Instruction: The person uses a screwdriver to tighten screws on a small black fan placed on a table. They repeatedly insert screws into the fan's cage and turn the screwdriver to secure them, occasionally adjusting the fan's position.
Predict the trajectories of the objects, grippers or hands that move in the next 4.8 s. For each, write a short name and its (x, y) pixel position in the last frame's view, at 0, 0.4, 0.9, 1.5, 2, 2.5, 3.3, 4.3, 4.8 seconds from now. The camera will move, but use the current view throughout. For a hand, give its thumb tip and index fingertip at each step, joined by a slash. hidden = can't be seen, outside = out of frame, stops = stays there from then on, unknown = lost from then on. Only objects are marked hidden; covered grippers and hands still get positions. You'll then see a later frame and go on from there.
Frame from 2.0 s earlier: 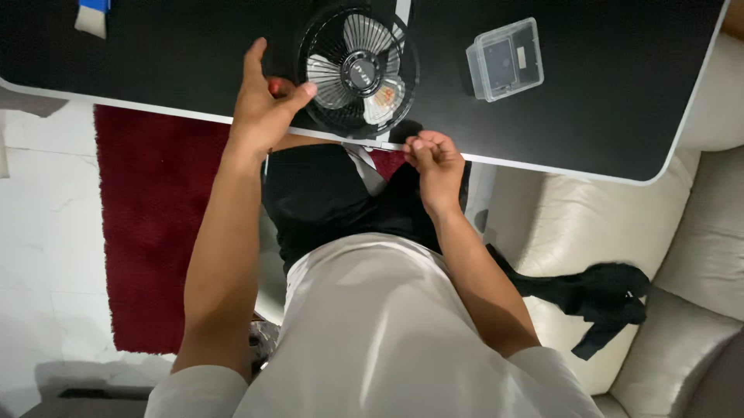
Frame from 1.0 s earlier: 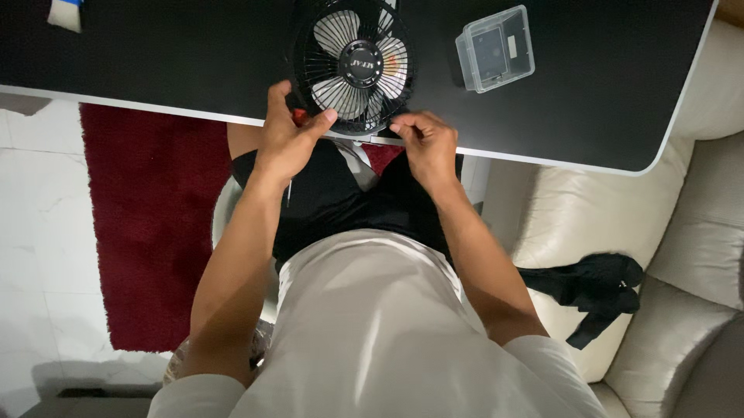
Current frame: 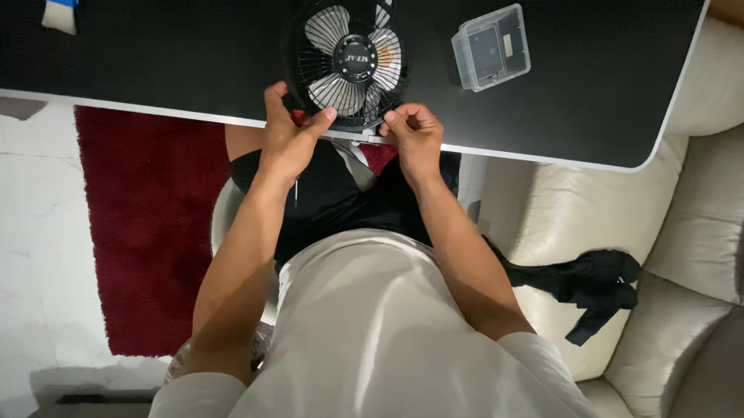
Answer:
red-handled screwdriver: (299, 120) (301, 121) (242, 112) (361, 97) (359, 95) (359, 97) (360, 97) (371, 101) (381, 118)
left hand: (330, 110)/(296, 85) (329, 111)/(293, 87) (238, 90)/(219, 60) (379, 91)/(382, 79) (378, 90)/(381, 76) (377, 91)/(381, 80) (377, 93)/(380, 79) (400, 117)/(411, 93) (404, 118)/(403, 100)

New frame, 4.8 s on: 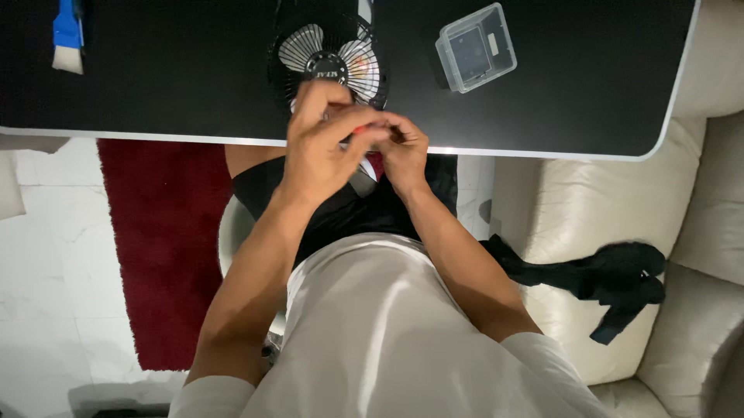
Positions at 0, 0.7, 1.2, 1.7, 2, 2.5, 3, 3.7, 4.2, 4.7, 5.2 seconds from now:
small black desk fan: (328, 67) (330, 71) (330, 72) (337, 77) (344, 75) (346, 68) (339, 68) (337, 55) (339, 52) stops
red-handled screwdriver: (356, 130) (392, 121) hidden hidden hidden hidden hidden (341, 117) (346, 116) (349, 116) hidden
left hand: (379, 129)/(375, 112) (386, 123)/(411, 101) (376, 132)/(411, 108) (381, 132)/(424, 126) (406, 136)/(408, 125) (396, 122)/(400, 108) (361, 125)/(380, 107) (326, 119)/(320, 123) (324, 118)/(318, 122) (325, 122)/(325, 111) (324, 136)/(322, 136)
right hand: (372, 134)/(374, 118) (368, 129)/(376, 114) (376, 139)/(388, 104) (381, 126)/(383, 113) (390, 125)/(397, 114) (403, 122)/(398, 118) (375, 135)/(369, 106) (356, 112)/(332, 84) stops

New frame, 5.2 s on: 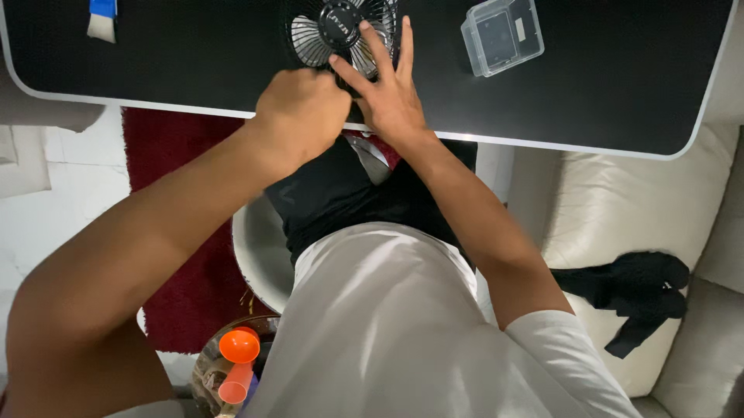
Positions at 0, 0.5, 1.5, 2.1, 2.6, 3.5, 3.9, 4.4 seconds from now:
small black desk fan: (341, 29) (344, 35) (344, 35) (344, 35) (344, 35) (334, 21) (338, 28) (374, 6)
left hand: (324, 120)/(321, 119) (330, 124)/(349, 88) (339, 137)/(323, 116) (345, 126)/(322, 115) (323, 121)/(312, 122) (365, 126)/(363, 124) (394, 120)/(383, 108) (403, 113)/(385, 107)
right hand: (360, 94)/(333, 63) (353, 122)/(348, 112) (339, 112)/(324, 108) (340, 113)/(324, 105) (382, 100)/(388, 96) (378, 42)/(406, 26) (391, 26)/(405, 10) (425, 10)/(441, 9)

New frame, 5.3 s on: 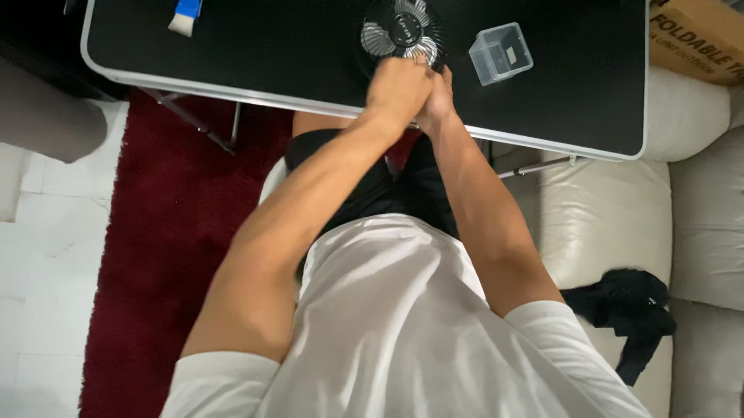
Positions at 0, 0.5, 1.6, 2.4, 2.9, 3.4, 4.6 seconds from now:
small black desk fan: (402, 35) (391, 47) (390, 62) (386, 70) (389, 61) (378, 34) (391, 34)
red-handled screwdriver: hidden (348, 48) (363, 101) (344, 95) (335, 77) (320, 24) (330, 23)
left hand: (413, 85)/(409, 83) (337, 55)/(349, 38) (380, 155)/(371, 111) (380, 155)/(356, 103) (375, 123)/(346, 74) (362, 49)/(329, 27) (342, 21)/(327, 19)
right hand: (423, 58)/(427, 59) (412, 62)/(429, 70) (406, 88)/(420, 83) (394, 105)/(415, 103) (387, 110)/(394, 104) (424, 70)/(417, 23) (389, 98)/(365, 41)

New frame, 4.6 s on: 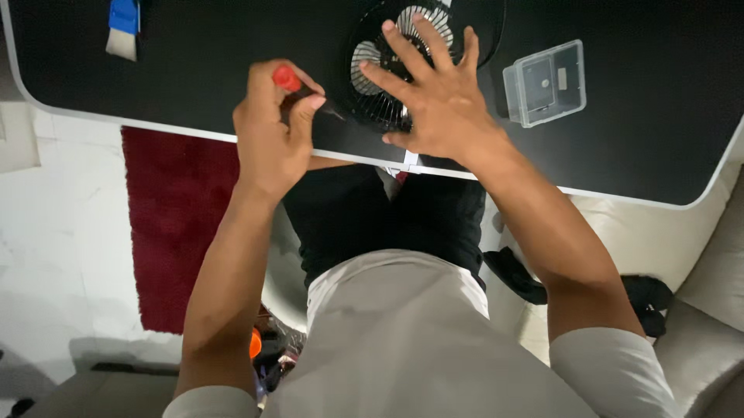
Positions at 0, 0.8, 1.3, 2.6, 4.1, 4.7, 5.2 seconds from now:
red-handled screwdriver: (305, 92) (317, 96) (320, 98) (327, 107) hidden (355, 112) hidden
left hand: (321, 94)/(303, 79) (326, 94)/(303, 76) (327, 97)/(305, 78) (353, 110)/(341, 79) (331, 106)/(330, 97) (326, 116)/(319, 112) (348, 125)/(340, 123)
right hand: (392, 141)/(365, 71) (392, 145)/(366, 75) (391, 146)/(365, 76) (390, 146)/(363, 76) (406, 149)/(367, 77) stops

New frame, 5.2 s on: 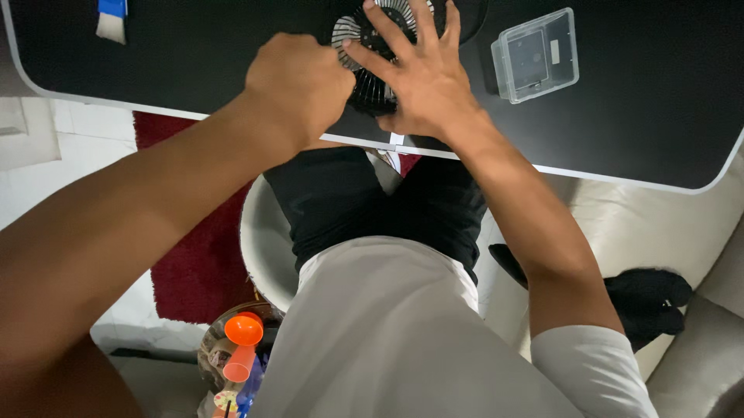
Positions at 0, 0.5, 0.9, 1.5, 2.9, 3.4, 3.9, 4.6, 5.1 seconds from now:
small black desk fan: (381, 50) (382, 49) (381, 46) (375, 44) (397, 65) (397, 66) (397, 68) (392, 61) (387, 64)
red-handled screwdriver: hidden hidden hidden (306, 84) (327, 114) (331, 116) hidden hidden hidden
left hand: (322, 100)/(315, 98) (314, 90)/(303, 77) (334, 71)/(326, 73) (299, 83)/(288, 85) (319, 119)/(322, 110) (324, 123)/(325, 115) (339, 119)/(335, 116) (330, 94)/(327, 93) (340, 71)/(330, 67)
right hand: (388, 123)/(348, 51) (390, 122)/(353, 46) (388, 122)/(352, 51) (406, 124)/(373, 62) (386, 126)/(382, 73) (383, 129)/(382, 74) (385, 130)/(377, 77) (389, 114)/(370, 55) (388, 116)/(373, 51)

